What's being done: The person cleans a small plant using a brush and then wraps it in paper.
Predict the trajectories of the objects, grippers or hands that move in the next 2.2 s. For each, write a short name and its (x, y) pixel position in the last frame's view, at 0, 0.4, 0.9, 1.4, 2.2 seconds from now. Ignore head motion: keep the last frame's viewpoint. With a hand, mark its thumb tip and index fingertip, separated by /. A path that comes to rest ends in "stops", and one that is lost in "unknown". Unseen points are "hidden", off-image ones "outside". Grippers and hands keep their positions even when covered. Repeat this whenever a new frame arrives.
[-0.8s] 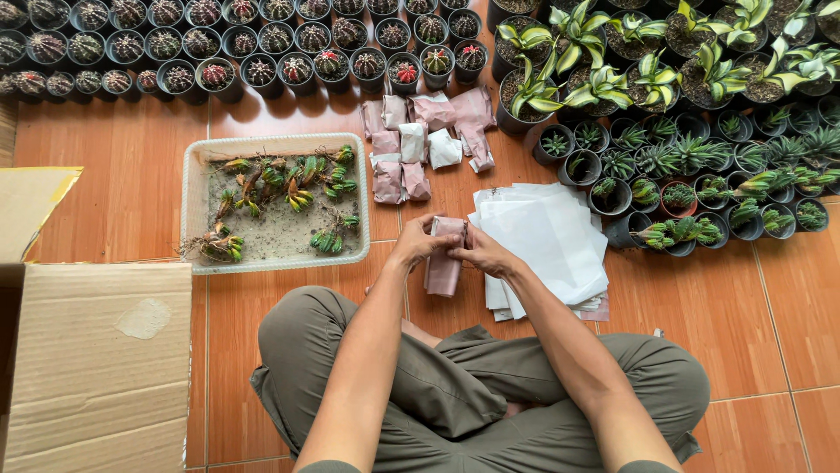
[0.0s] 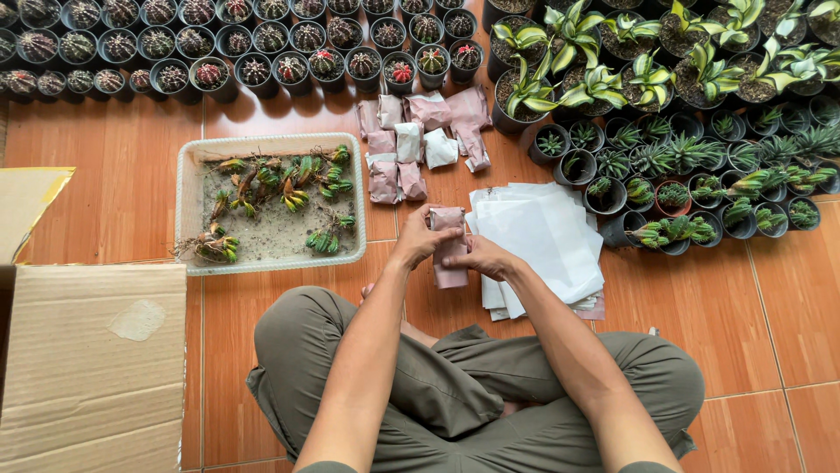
pink paper-wrapped plant bundle: (449, 246) (451, 244) (448, 236) stops
left hand: (467, 232)/(452, 209) (467, 234)/(456, 210) (466, 227)/(452, 216) (456, 215)/(441, 208) (462, 224)/(440, 205)
right hand: (439, 261)/(439, 253) (438, 269)/(434, 256) (444, 260)/(446, 251) (452, 245)/(458, 247) (462, 221)/(454, 224)

